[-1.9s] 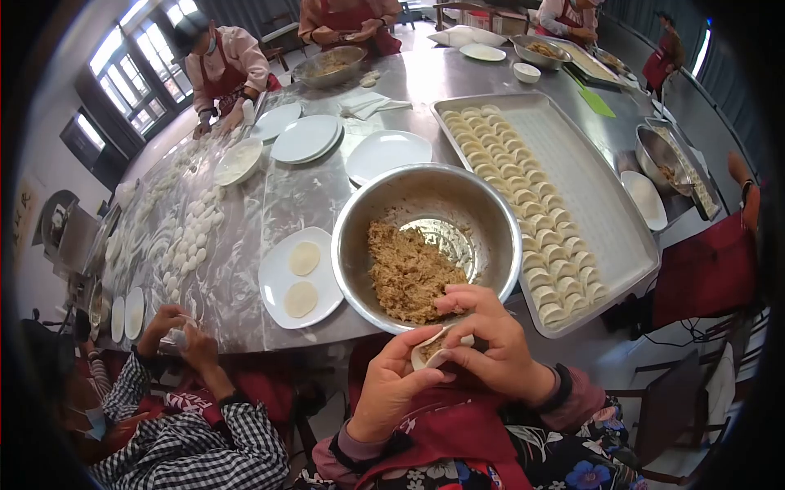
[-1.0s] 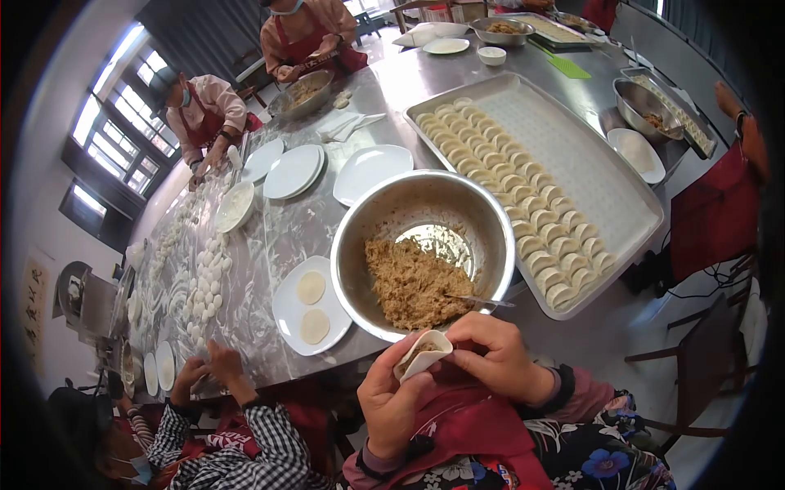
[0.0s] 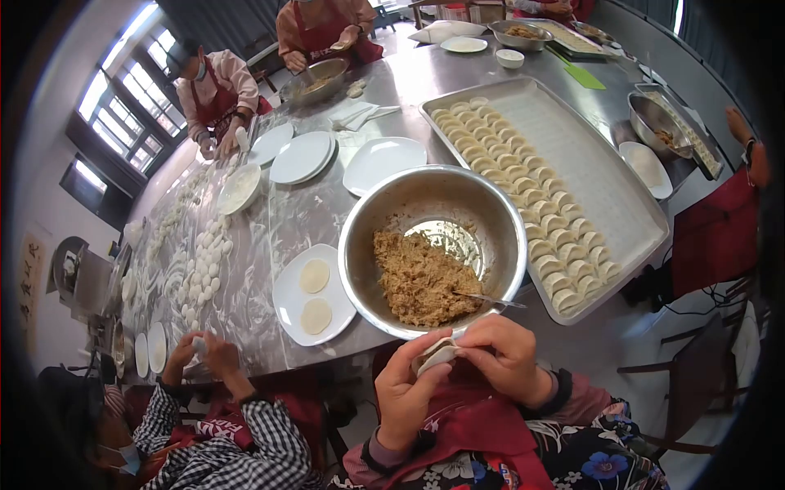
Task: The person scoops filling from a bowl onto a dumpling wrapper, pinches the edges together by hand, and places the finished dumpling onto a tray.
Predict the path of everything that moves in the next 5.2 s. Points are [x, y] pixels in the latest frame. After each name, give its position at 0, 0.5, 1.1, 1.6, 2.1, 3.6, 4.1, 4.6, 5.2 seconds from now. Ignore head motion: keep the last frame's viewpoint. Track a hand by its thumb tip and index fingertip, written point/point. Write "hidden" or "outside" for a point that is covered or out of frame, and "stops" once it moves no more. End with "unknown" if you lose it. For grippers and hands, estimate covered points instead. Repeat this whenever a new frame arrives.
filled dumpling wrapper: [438, 355] [439, 361] [450, 359] [437, 348] [442, 357] [409, 347] [383, 347] [410, 342] [415, 349]
flat metal filling spatula: [491, 299] [491, 299] [491, 299] [491, 299] [491, 299] [505, 303] [459, 302] [517, 295] [491, 343]
left hand: [447, 367]/[435, 335] [447, 368]/[433, 330] [457, 370]/[452, 340] [442, 362]/[432, 325] [449, 364]/[430, 322] [409, 355]/[400, 320] [390, 357]/[375, 323] [417, 347]/[404, 318] [416, 351]/[406, 325]
right hand: [458, 351]/[462, 338] [461, 355]/[463, 343] [460, 354]/[466, 344] [454, 350]/[459, 344] [461, 350]/[461, 339] [528, 303]/[534, 291] [465, 307]/[459, 299] [563, 281]/[556, 277] [535, 334]/[530, 327]

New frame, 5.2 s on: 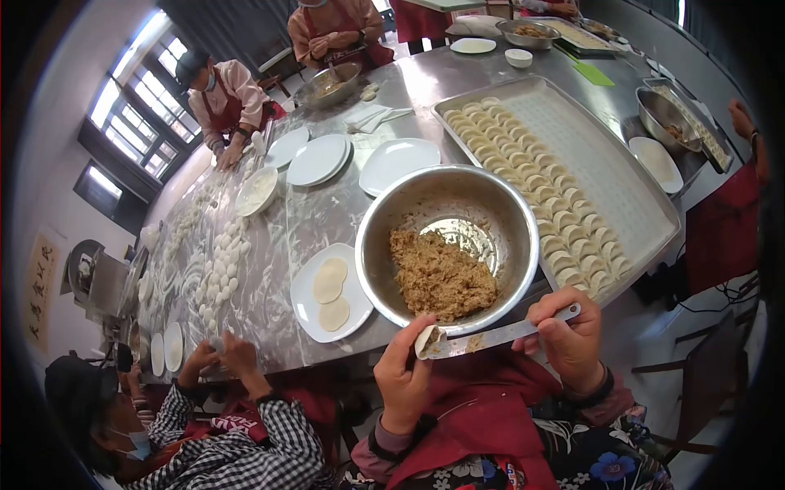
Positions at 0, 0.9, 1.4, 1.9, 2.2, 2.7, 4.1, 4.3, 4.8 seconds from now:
filled dumpling wrapper: [429, 342] [430, 338] [428, 340] [431, 339] [429, 336] [421, 334] [450, 345] stops
flat metal filling spatula: [503, 334] [504, 327] [493, 338] [493, 339] [499, 329] [490, 287] [496, 285] stops
left hand: [431, 343]/[421, 317] [433, 345]/[423, 318] [433, 346]/[420, 315] [431, 345]/[418, 316] [431, 342]/[420, 315] [420, 342]/[416, 315] [455, 352]/[453, 322] [447, 348]/[439, 315] [451, 349]/[450, 322]
right hand: [545, 323]/[540, 316] [539, 324]/[537, 319] [524, 337]/[523, 332] [516, 340]/[517, 335] [540, 328]/[536, 321] [500, 284]/[497, 279] [465, 344]/[466, 330] stops

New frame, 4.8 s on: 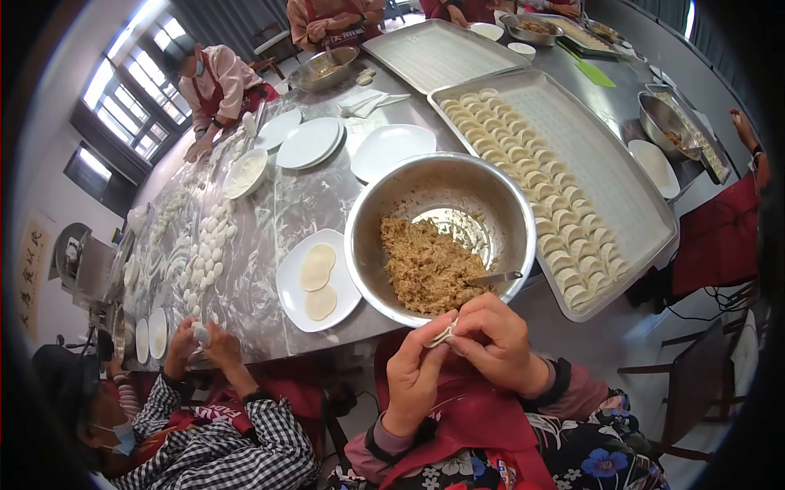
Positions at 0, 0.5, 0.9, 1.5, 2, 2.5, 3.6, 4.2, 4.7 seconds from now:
filled dumpling wrapper: [443, 336] [440, 335] [444, 340] [443, 342] [448, 345] [453, 360] [452, 333] stops
left hand: [444, 345]/[443, 317] [436, 337]/[432, 309] [440, 342]/[433, 310] [440, 342]/[439, 311] [444, 348]/[426, 305] [447, 352]/[437, 318] [450, 352]/[440, 313] [423, 341]/[446, 303] [407, 334]/[453, 302]
right hand: [455, 339]/[458, 328] [448, 336]/[450, 328] [448, 335]/[450, 324] [443, 335]/[443, 328] [445, 337]/[444, 321] [441, 356]/[423, 336] [453, 333]/[447, 323] [469, 324]/[459, 307] [470, 328]/[464, 312]

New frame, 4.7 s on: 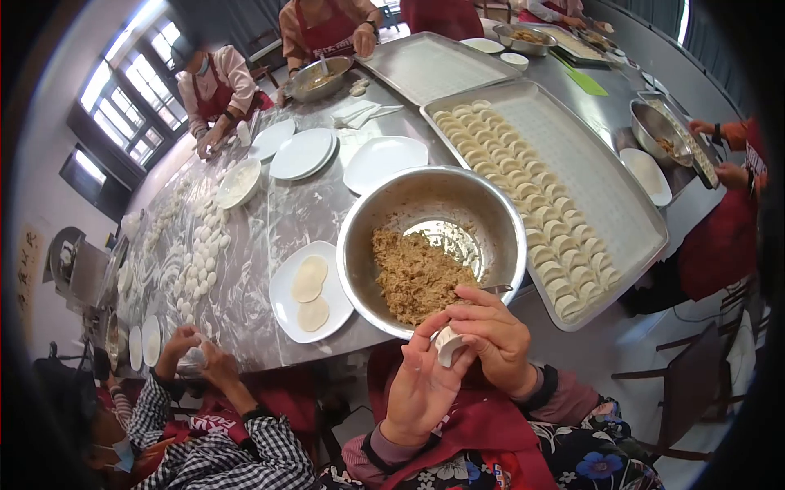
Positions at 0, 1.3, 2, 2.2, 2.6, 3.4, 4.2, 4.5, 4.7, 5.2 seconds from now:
filled dumpling wrapper: [449, 344] hidden [461, 352] [467, 351] [483, 348] [473, 357] hidden hidden hidden [626, 263]
left hand: [399, 347]/[443, 315] [427, 341]/[467, 338] [448, 339]/[478, 335] [448, 335]/[481, 329] [450, 337]/[487, 314] [417, 345]/[464, 305] unknown
right hand: [461, 340]/[454, 324] [444, 373]/[435, 366] [462, 366]/[456, 358] [467, 361]/[458, 353] [483, 348]/[471, 327] [479, 358]/[469, 334] unknown

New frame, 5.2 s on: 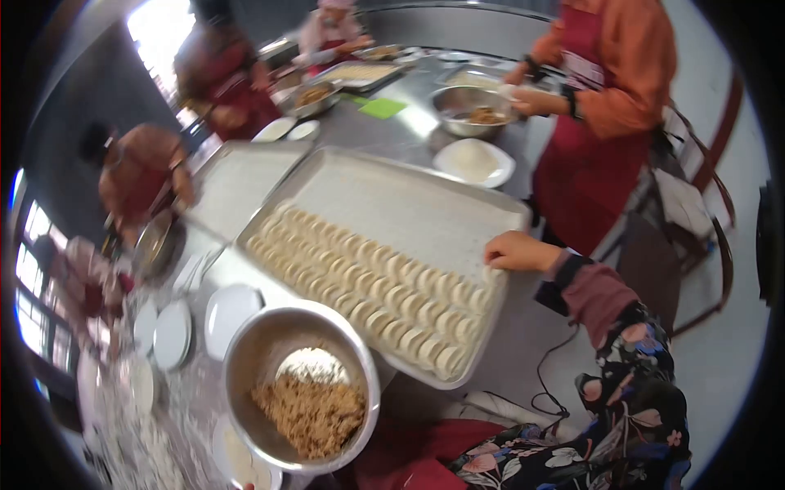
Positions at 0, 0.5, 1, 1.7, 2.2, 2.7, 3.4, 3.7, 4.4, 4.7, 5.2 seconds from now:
flat metal filling spatula: [355, 404] [355, 404] [357, 409] [342, 397] [332, 394] [329, 402] [328, 403] [326, 415] [291, 473] outside [291, 488]
round dumpling wrapper: [245, 476] [245, 476] [249, 472] [244, 474] [229, 481] [266, 486] [276, 483] outside [290, 472] [285, 476] [284, 478]

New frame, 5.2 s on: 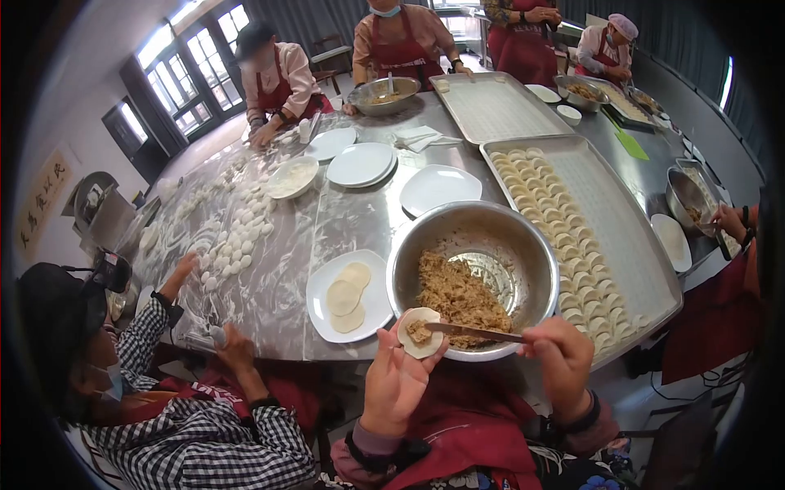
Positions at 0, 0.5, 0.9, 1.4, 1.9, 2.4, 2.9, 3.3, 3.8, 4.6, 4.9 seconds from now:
flat metal filling spatula: [486, 334] [499, 322] [492, 333] [512, 329] [519, 328] [525, 328] stops
round dumpling wrapper: [421, 332] [431, 339] [443, 347] [436, 338] [470, 350] [474, 351] [466, 364] [468, 362] [473, 363] [473, 368] [481, 373]
left hand: [379, 328]/[419, 310] [383, 333]/[425, 316] [401, 340]/[440, 326] [383, 337]/[426, 319] [420, 348]/[463, 329] [474, 373]/[473, 339] [464, 377]/[457, 340] [470, 375]/[461, 343] [473, 377]/[469, 350] [471, 375]/[475, 352] [481, 382]/[484, 356]
right hand: [533, 340]/[526, 334] [546, 303]/[533, 305] [531, 313]/[520, 314] [532, 335]/[530, 328] [486, 369]/[483, 363] [485, 354]/[489, 347] [499, 360]/[503, 343] [486, 369]/[493, 356] [487, 370]/[495, 356] [492, 371]/[495, 361] [494, 370]/[500, 362]

